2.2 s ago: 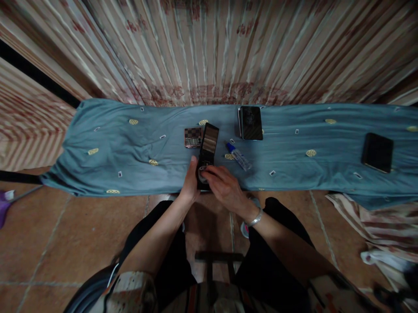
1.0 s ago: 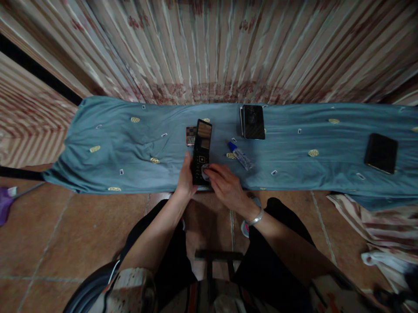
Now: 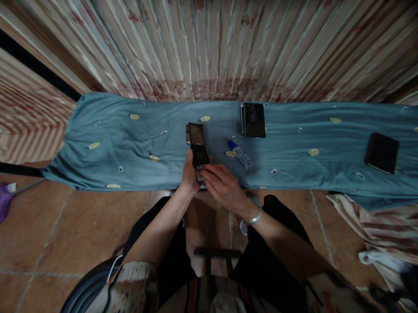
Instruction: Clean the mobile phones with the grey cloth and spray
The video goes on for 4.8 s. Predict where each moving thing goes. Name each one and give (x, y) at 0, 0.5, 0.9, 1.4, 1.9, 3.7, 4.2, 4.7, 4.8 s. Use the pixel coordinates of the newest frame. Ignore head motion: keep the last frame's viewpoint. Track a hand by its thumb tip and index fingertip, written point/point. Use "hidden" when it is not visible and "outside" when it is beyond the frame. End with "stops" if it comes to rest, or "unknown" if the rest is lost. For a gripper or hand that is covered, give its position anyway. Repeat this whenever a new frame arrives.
black flip phone: (199, 150) (196, 148) (197, 148) (198, 146) (208, 149) (220, 154) (219, 155) (202, 149) (199, 148)
grey cloth: (201, 172) (206, 168) (201, 169) (208, 171) (216, 165) (215, 155) (214, 156) (198, 164) (197, 164)
left hand: (188, 147)/(204, 155) (183, 144)/(202, 151) (186, 146)/(204, 152) (186, 143)/(205, 144) (197, 150)/(213, 148) (208, 154)/(218, 159) (209, 154)/(218, 158) unknown
right hand: (207, 179)/(197, 175) (211, 176)/(201, 170) (207, 176)/(196, 171) (210, 172)/(205, 162) (218, 165)/(212, 155) (221, 166)/(209, 157) (221, 167)/(208, 158) (205, 177)/(193, 170) (203, 176)/(191, 170)

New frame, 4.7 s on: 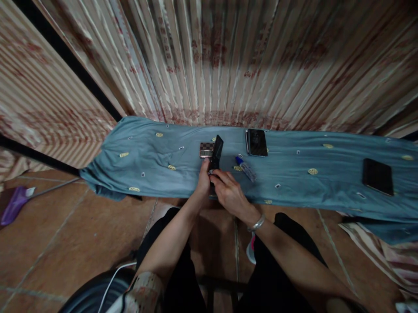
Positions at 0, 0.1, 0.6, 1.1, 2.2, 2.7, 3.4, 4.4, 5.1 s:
black flip phone: (215, 162) (212, 161) (204, 159) (206, 161) (216, 165) (219, 167) (226, 172) (217, 168) (218, 169)
grey cloth: (212, 173) (211, 173) (206, 178) (214, 177) (227, 177) (225, 176) (220, 171) (216, 170) (215, 169)
right hand: (217, 184)/(206, 178) (215, 183)/(205, 178) (214, 188)/(200, 181) (219, 191)/(207, 186) (228, 171)/(223, 167) (229, 175)/(220, 174) (225, 172)/(215, 168) (220, 174)/(210, 170) (220, 175)/(210, 169)

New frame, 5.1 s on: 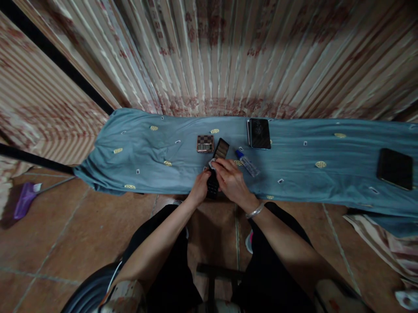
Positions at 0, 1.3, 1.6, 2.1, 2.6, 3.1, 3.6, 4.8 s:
black flip phone: (216, 163) (221, 175) (220, 172) (212, 164) (209, 160) (198, 154) (201, 154) (215, 159)
grey cloth: (212, 164) (232, 155) (233, 157) (217, 168) (214, 172) (208, 188) (217, 194) hidden
left hand: (211, 172)/(215, 173) (218, 177)/(223, 178) (215, 175)/(224, 175) (207, 168)/(214, 166) (203, 167)/(207, 163) (193, 160)/(201, 157) (195, 158)/(207, 155) (207, 162)/(216, 162)
right hand: (218, 170)/(207, 164) (237, 152)/(231, 144) (235, 149)/(231, 149) (216, 160)/(215, 165) (213, 164)/(211, 168) (205, 176)/(203, 184) (213, 185)/(209, 186) (216, 183)/(202, 172)

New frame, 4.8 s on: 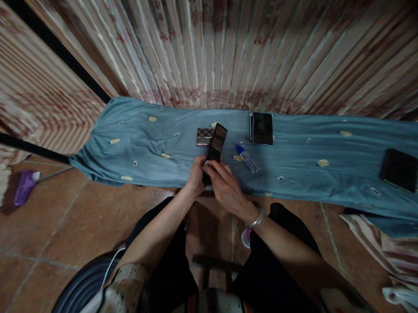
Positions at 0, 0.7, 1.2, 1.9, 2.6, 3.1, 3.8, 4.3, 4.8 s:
black flip phone: (214, 153) (216, 152) (232, 164) (218, 168) (214, 163) (231, 156) (250, 142) (260, 134) (262, 123)
grey cloth: hidden (234, 171) (258, 159) (237, 176) (243, 180) (249, 173) (255, 167) hidden hidden
left hand: (205, 156)/(214, 156) (209, 154)/(222, 152) (223, 164)/(237, 164) (208, 153)/(224, 153) (206, 150)/(222, 152) (223, 143)/(235, 146) (247, 132)/(251, 133) (262, 145)/(255, 139) (237, 145)/(232, 137)
right hand: (214, 178)/(200, 166) (237, 165)/(230, 162) (258, 144)/(255, 148) (231, 171)/(224, 164) (239, 172)/(229, 169) (232, 168)/(235, 153) (249, 153)/(252, 147) (263, 135)/(270, 134) (260, 131)/(269, 126)

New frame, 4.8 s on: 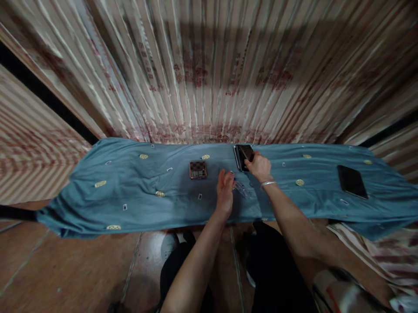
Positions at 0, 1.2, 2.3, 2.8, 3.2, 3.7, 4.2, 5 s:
grey cloth: hidden (221, 194) (218, 205) (231, 209) (218, 202) (213, 195) (211, 194) (211, 200)
clear spray bottle with blue cap: (239, 186) (239, 186) (239, 186) (239, 186) (238, 185) (235, 194) (232, 207) (225, 202)
left hand: (231, 176)/(225, 169) (221, 197)/(216, 192) (217, 195)/(214, 197) (235, 207)/(228, 203) (222, 199)/(214, 195) (215, 195)/(208, 191) (214, 193)/(210, 191) (213, 194)/(212, 195)
right hand: (246, 160)/(252, 156) (221, 197)/(219, 179) (225, 207)/(224, 204) (230, 192)/(227, 190) (236, 185)/(236, 175) (229, 184)/(222, 181) (222, 199)/(214, 181) (220, 200)/(212, 188)

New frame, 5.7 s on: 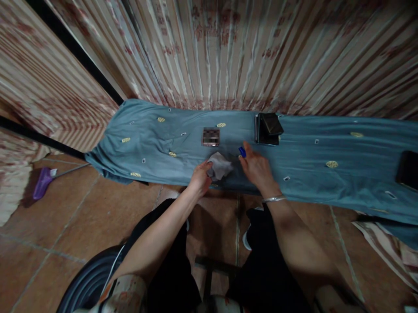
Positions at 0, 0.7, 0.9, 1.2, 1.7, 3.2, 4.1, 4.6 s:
grey cloth: (219, 166) (217, 162) (230, 152) (237, 152) (243, 148) (210, 151) (208, 164) (204, 168)
clear spray bottle with blue cap: (247, 160) (255, 162) stops
brown checkered square phone: (210, 136) (210, 136) (210, 136) (211, 137) (208, 133) (212, 166) (208, 169) (205, 161)
left hand: (218, 161)/(216, 160) (214, 155)/(213, 154) (208, 147)/(208, 146) (217, 144)/(201, 129) (217, 139)/(200, 125) (197, 156)/(216, 158) (205, 158)/(214, 154) (200, 155)/(207, 158)
right hand: (241, 158)/(243, 143) (221, 157)/(221, 157) (233, 149)/(234, 148) (242, 148)/(244, 148) (248, 145)/(250, 147) (217, 153)/(216, 149) (210, 165)/(203, 157) (206, 170)/(195, 164)

